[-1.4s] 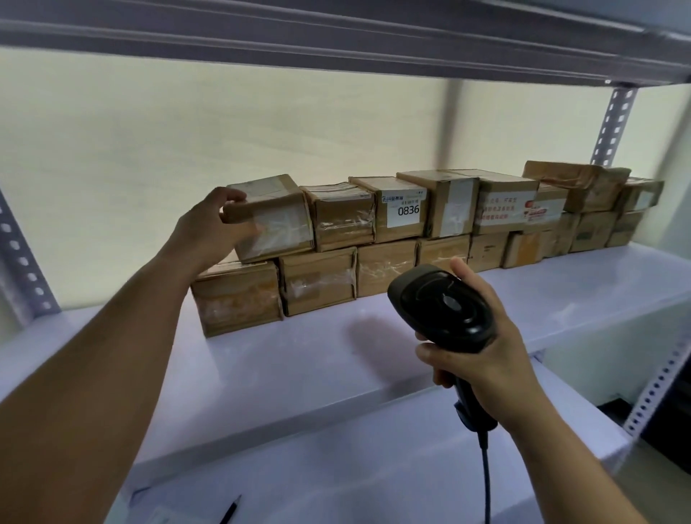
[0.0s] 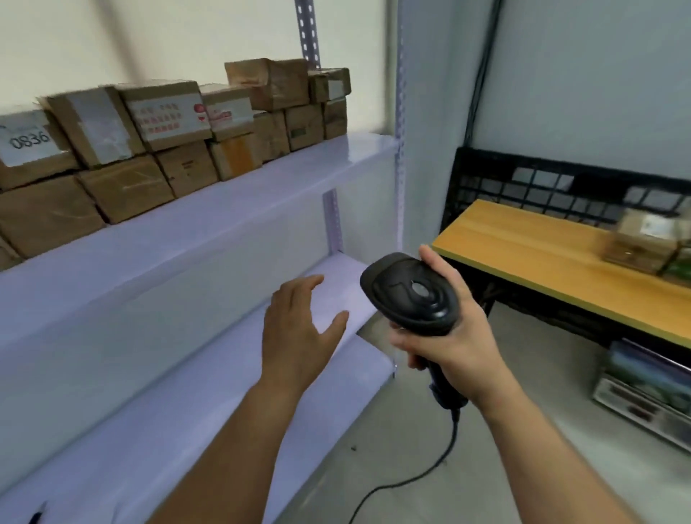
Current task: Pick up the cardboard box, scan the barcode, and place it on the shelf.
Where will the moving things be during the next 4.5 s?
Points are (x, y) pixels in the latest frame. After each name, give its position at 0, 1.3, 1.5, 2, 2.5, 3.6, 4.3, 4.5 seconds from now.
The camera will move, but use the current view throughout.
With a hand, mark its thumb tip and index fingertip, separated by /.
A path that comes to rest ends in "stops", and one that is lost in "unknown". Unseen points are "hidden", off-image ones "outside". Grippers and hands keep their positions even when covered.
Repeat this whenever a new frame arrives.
black handheld barcode scanner: (415, 303) outside outside outside outside (680, 233) (679, 241) outside
cardboard box with blue tape patch: (641, 240) (641, 240) (641, 240) (641, 240) (641, 240) (637, 237) (620, 240) (621, 227)
left hand: (343, 314)/(319, 283) outside outside outside (672, 217)/(653, 195) (629, 242)/(617, 238) (627, 248)/(591, 226) (626, 239)/(593, 213)
right hand: (391, 340)/(419, 251) outside outside outside outside (656, 246)/outside (656, 254)/(686, 222) (673, 248)/outside

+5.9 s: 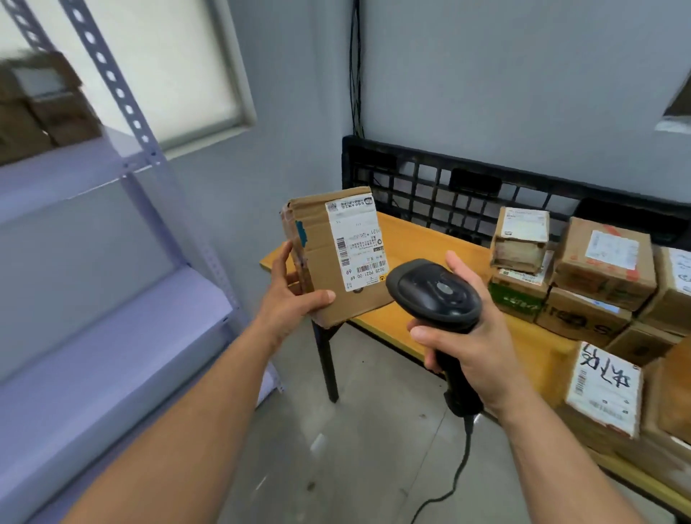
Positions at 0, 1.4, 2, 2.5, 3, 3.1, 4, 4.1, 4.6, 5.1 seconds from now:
black handheld barcode scanner: (437, 303) outside hidden hidden hidden hidden hidden hidden outside outside
cardboard box with blue tape patch: (339, 256) outside hidden hidden hidden hidden outside outside outside hidden
right hand: (410, 339)/(444, 252) outside unknown

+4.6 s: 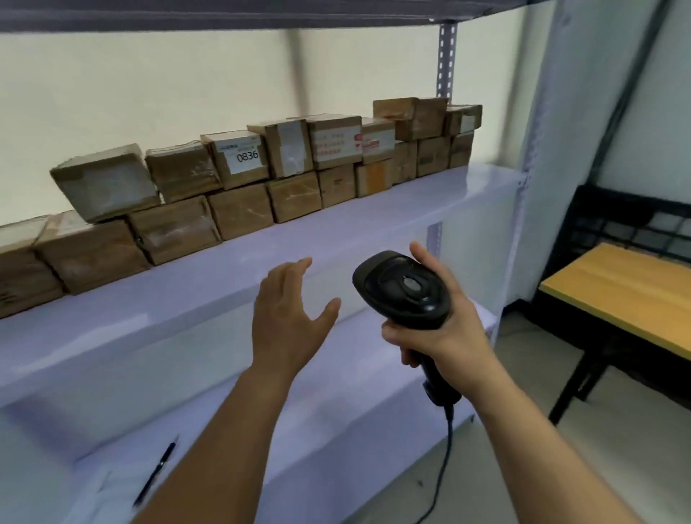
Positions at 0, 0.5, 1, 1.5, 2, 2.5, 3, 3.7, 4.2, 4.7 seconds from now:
black handheld barcode scanner: (407, 297) (669, 340) outside outside outside outside outside outside outside outside
left hand: (335, 301)/(309, 262) (566, 326)/(519, 288) outside outside outside outside outside outside outside outside
right hand: (385, 332)/(409, 246) (624, 372)/(684, 284) outside outside outside outside outside outside outside outside

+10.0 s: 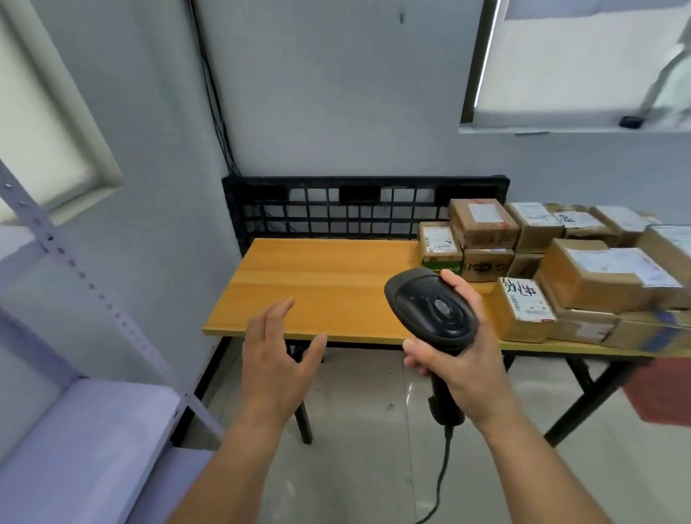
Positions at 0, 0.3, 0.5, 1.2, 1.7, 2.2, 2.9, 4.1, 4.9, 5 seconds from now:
black handheld barcode scanner: (434, 318) (467, 295) (505, 299) (623, 266) (618, 266) (619, 263) (557, 228) (446, 282) (471, 354) (465, 367)
small cardboard box with black handwriting: (521, 308) (521, 308) (521, 308) (521, 308) (537, 294) (535, 290) (433, 214) (318, 254) (316, 366) (306, 384)
left hand: (323, 334)/(293, 301) (377, 306)/(356, 276) (415, 305)/(398, 272) (522, 292)/(493, 273) (534, 293)/(510, 288) (530, 307)/(498, 279) (435, 254)/(402, 215) (331, 294)/(283, 258) (279, 389)/(263, 367) (269, 409)/(256, 390)
right hand: (400, 357)/(433, 273) (440, 321)/(474, 257) (469, 319)/(514, 260) (602, 282)/(618, 241) (598, 281)/(616, 241) (600, 280)/(616, 237) (551, 250)/(544, 196) (440, 323)/(425, 248) (493, 419)/(427, 310) (489, 435)/(424, 324)

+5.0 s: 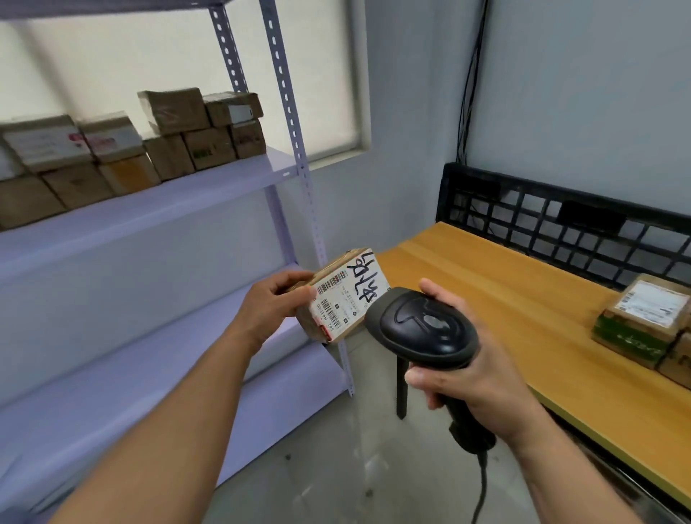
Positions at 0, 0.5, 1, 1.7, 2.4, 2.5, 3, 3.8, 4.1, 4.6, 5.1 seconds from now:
black handheld barcode scanner: (426, 335) (287, 346) outside outside outside outside outside outside outside (68, 337) (256, 362)
small cardboard box with black handwriting: (343, 295) (198, 291) outside outside outside outside outside outside outside hidden hidden
left hand: (317, 294)/(319, 281) (173, 320)/(171, 283) outside outside outside outside outside outside outside (74, 321)/(77, 277) (252, 337)/(263, 293)
right hand: (407, 389)/(416, 286) (266, 398)/(280, 289) outside outside outside outside outside outside outside (53, 365)/(70, 295) (229, 377)/(277, 315)

